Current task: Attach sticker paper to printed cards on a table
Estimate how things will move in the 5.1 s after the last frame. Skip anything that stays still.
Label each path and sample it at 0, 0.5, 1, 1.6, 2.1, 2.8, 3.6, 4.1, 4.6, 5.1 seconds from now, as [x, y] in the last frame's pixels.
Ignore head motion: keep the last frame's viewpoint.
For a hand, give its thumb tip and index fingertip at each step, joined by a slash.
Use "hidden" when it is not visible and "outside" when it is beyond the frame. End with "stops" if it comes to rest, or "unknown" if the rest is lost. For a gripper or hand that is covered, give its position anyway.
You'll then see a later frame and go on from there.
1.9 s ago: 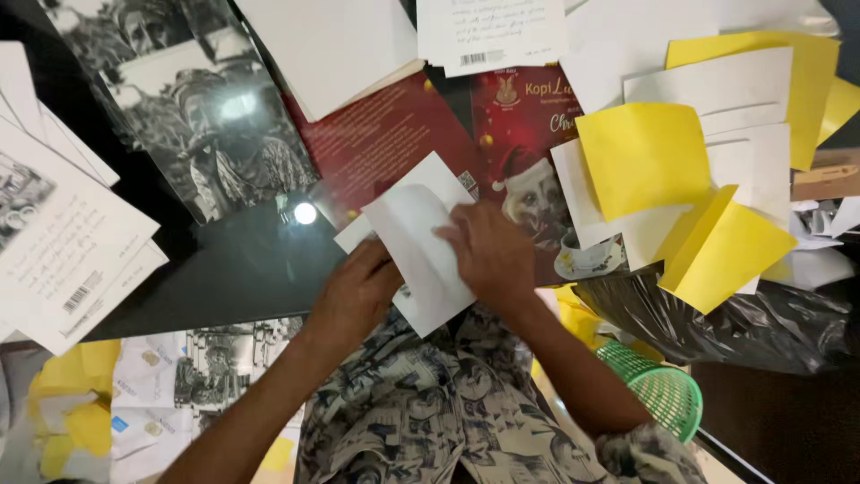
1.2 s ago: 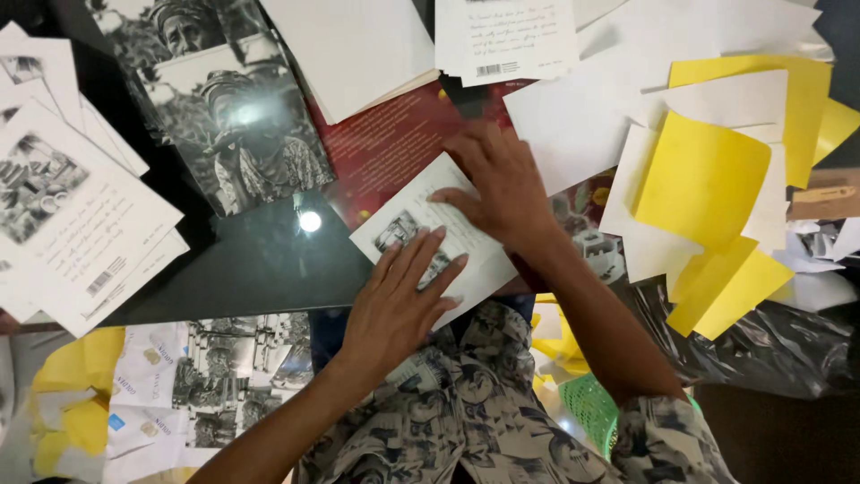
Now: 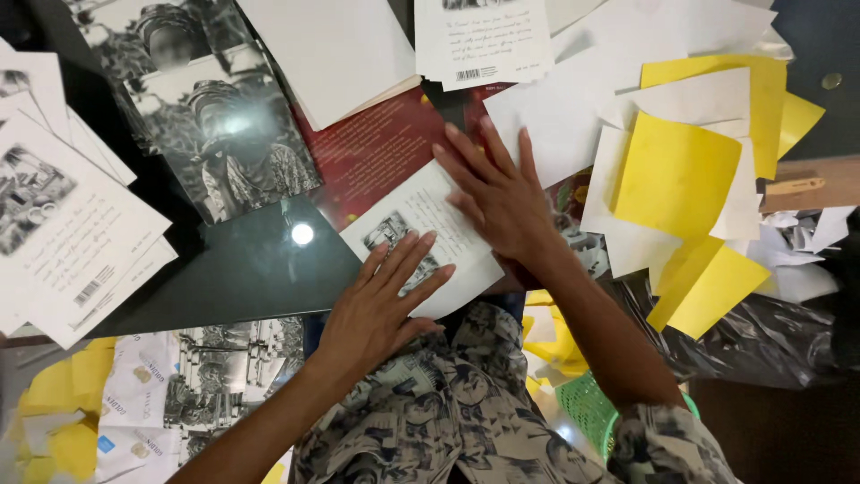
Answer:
temple-print sticker label: [423, 243] [456, 249] [572, 169] [442, 227] [476, 236] [489, 224] [472, 252] [473, 279] [507, 337] [437, 271]
black-and-white portrait photo: [231, 137] [231, 137] [228, 172] [386, 216] [386, 216] [386, 216] [386, 216] [386, 216] [389, 220] [407, 182]
yellow backing sheet: hidden hidden hidden [445, 229] hidden hidden [476, 252] [499, 271] [439, 357] hidden
left hand: [445, 326]/[457, 267] [412, 286]/[444, 266] [334, 278]/[258, 207] [447, 294]/[390, 231] [416, 289]/[433, 281] [424, 287]/[454, 281] [415, 266]/[421, 254] [494, 335]/[483, 314] [395, 258]/[420, 235] [378, 239]/[391, 248]
right hand: [444, 197]/[434, 145] [480, 210]/[476, 190] [619, 198]/[628, 207] [474, 276]/[472, 294] [447, 282]/[451, 278] [459, 289]/[465, 291] [470, 282]/[473, 273] [504, 293]/[500, 287] [545, 302]/[574, 279] [502, 227]/[495, 229]

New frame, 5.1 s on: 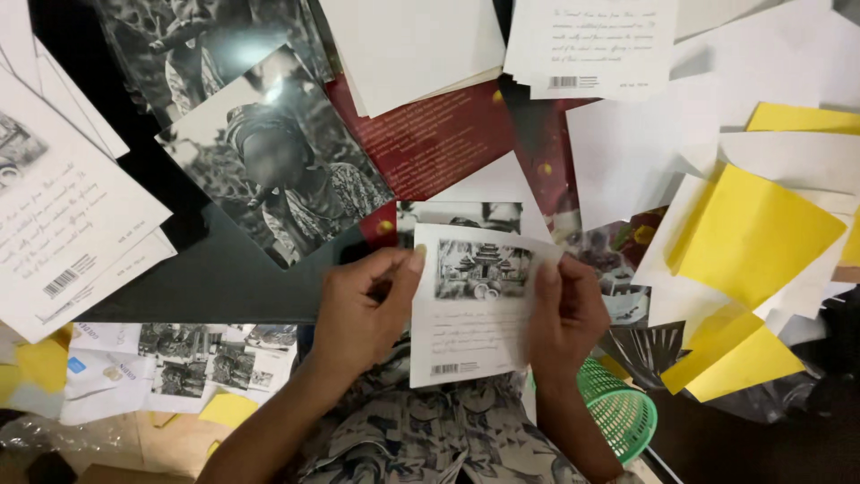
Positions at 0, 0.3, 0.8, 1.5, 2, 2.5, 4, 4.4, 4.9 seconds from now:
temple-print sticker label: [477, 307] [462, 285] [466, 284] [465, 284] [467, 312] [429, 248] [449, 254] [442, 259] [448, 262]
left hand: [419, 263]/[430, 273] [392, 231]/[408, 261] [401, 231]/[394, 261] [404, 230]/[397, 260] [396, 247]/[374, 256] [387, 264]/[401, 245] [408, 315]/[404, 225] [409, 317]/[399, 222] [431, 370]/[463, 307]
right hand: [557, 268]/[546, 263] [525, 223]/[515, 235] [522, 219]/[516, 240] [520, 218]/[517, 242] [525, 250]/[527, 252] [576, 287]/[575, 288] [388, 321]/[394, 256] [474, 213]/[458, 168] [528, 211]/[522, 158]

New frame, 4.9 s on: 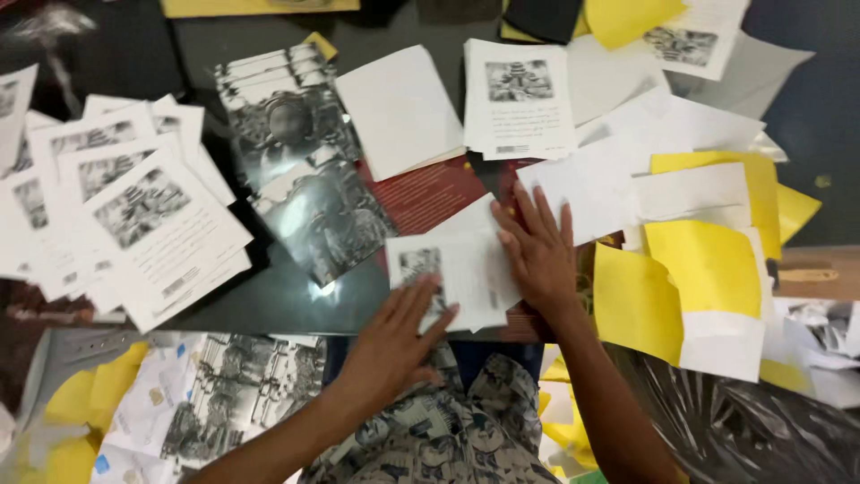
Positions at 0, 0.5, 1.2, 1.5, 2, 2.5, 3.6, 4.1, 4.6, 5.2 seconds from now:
temple-print sticker label: [447, 280] [172, 246] stops
temple-print sticker label: [527, 101] [527, 101] [527, 101] [527, 101] [540, 101] [456, 214] [498, 260] [497, 257] [489, 242] [498, 238]
blank white sticker sheet: [473, 219] [451, 286] [500, 303] [541, 269] [448, 238] stops
black-and-white portrait photo: [320, 215] [320, 215] [376, 264] [369, 268] [305, 258] stops
left hand: [441, 383]/[458, 303] [56, 272]/[106, 235] [440, 360]/[429, 298] [443, 357]/[429, 290] [369, 321]/[365, 285] [433, 255]/[408, 223] [466, 316]/[481, 314] [465, 312]/[489, 315] [471, 322]/[478, 298] [476, 322]/[490, 296]
right hand: [502, 234]/[494, 201] [467, 294]/[464, 255] [546, 336]/[532, 330] [551, 322]/[540, 312] [564, 128]/[588, 124] [478, 279]/[460, 283] [485, 324]/[487, 326] [486, 322]/[487, 322] [491, 309]/[488, 311] [502, 315]/[496, 311]

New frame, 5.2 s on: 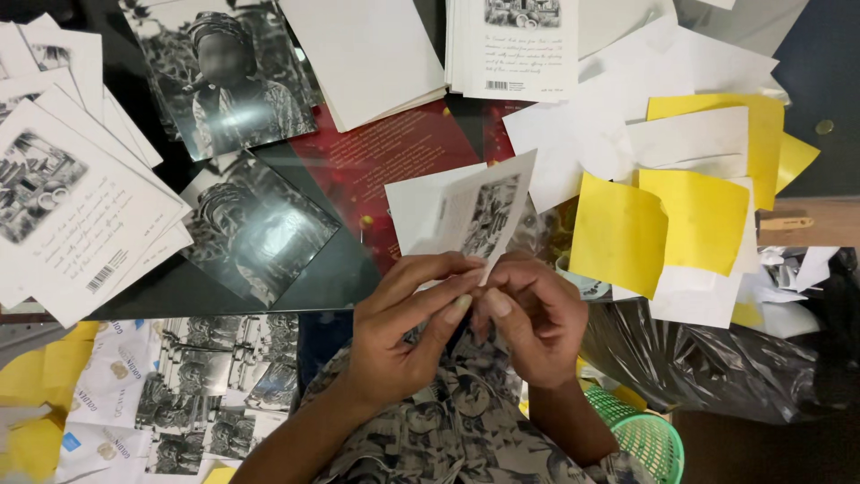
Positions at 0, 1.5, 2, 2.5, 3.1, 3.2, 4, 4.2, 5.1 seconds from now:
temple-print sticker label: [490, 215] [482, 294] [530, 307] [448, 260] [437, 221] [438, 222] [448, 215] [449, 216] [477, 383]
blank white sticker sheet: [423, 211] [423, 211] [446, 238] [401, 274] [401, 274] [401, 274] [405, 275] [405, 275] hidden
left hand: [461, 305]/[476, 276] [485, 338]/[455, 269] [452, 281]/[460, 239] [410, 244]/[418, 250] [388, 225]/[401, 238] [386, 223]/[400, 236] [389, 223]/[392, 249] [390, 222]/[391, 249] [404, 319]/[438, 328]
right hand: [491, 296]/[483, 290] [464, 328]/[477, 307] [562, 287]/[597, 269] [513, 265]/[519, 259] [495, 227]/[489, 239] [496, 227]/[491, 239] [492, 225]/[491, 248] [492, 226]/[492, 248] [464, 305]/[469, 307]

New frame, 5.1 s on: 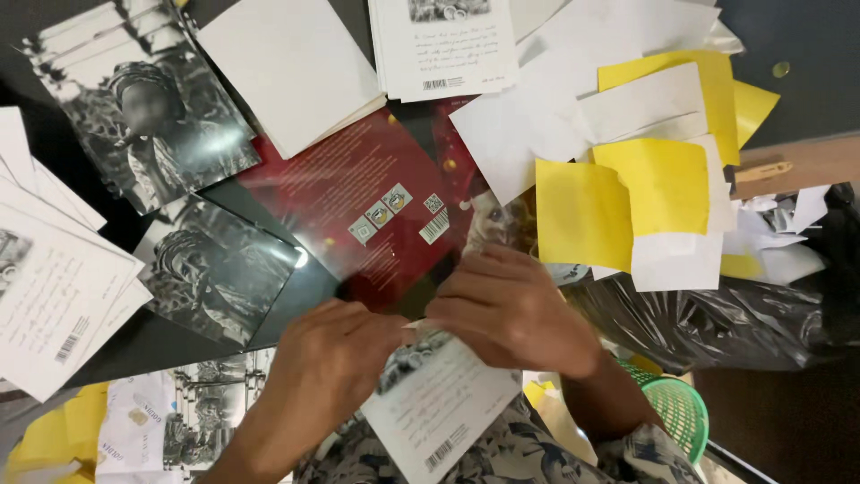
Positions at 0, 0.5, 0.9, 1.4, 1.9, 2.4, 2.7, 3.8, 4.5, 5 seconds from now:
temple-print sticker label: [437, 397] [327, 268] [373, 293] [383, 268] [499, 238] [386, 314] [339, 257] [348, 245] [415, 291] [448, 452]
black-and-white portrait photo: [218, 269] [218, 269] [218, 269] [218, 269] [257, 274] [331, 266] stops
white backing sheet: hidden [383, 270] [430, 236] [566, 146] stops
left hand: [374, 335]/[407, 340] [387, 315]/[367, 269] [401, 299]/[400, 275] [387, 288]/[365, 242] [380, 325]/[315, 280] [358, 312]/[350, 286] [406, 306]/[410, 288] [392, 307]/[395, 285] [399, 341]/[396, 344] [436, 367]/[433, 382]
right hand: [424, 315]/[431, 316] [397, 265]/[436, 248] [458, 205]/[473, 191] [392, 297]/[381, 228] [538, 273]/[531, 280] [444, 279]/[444, 257] [439, 273]/[401, 284] [408, 293]/[399, 296] [412, 350]/[428, 339] [471, 472]/[477, 437]

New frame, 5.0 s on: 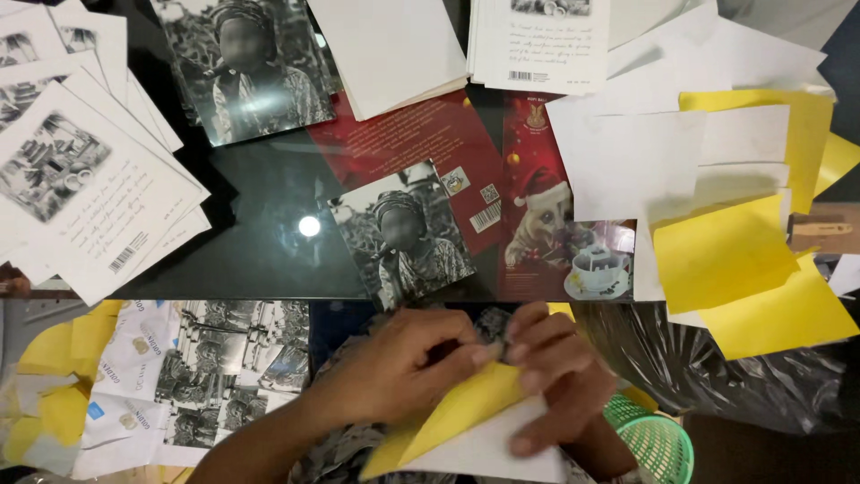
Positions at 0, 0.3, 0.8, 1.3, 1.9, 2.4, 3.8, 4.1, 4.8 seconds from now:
temple-print sticker label: [484, 437] [520, 342] [450, 284] [444, 271] [447, 279] [441, 276] [442, 286] [460, 333] [426, 249]
black-and-white portrait photo: [402, 234] [418, 241] [440, 225] [440, 225] [440, 225] hidden hidden hidden hidden
left hand: [486, 352]/[475, 367] [439, 262]/[446, 224] [415, 238]/[400, 258] [381, 220]/[395, 246] [390, 235]/[386, 259] [382, 229]/[390, 256] [366, 229]/[345, 264] [430, 273]/[434, 263] [394, 257]/[403, 242]
right hand: [502, 461]/[518, 428] [566, 310]/[582, 274] [494, 258]/[518, 240] [515, 213]/[494, 225] [497, 227]/[497, 232] [490, 222]/[488, 235] [482, 222]/[484, 231] [519, 241]/[514, 242] [443, 248]/[458, 224]

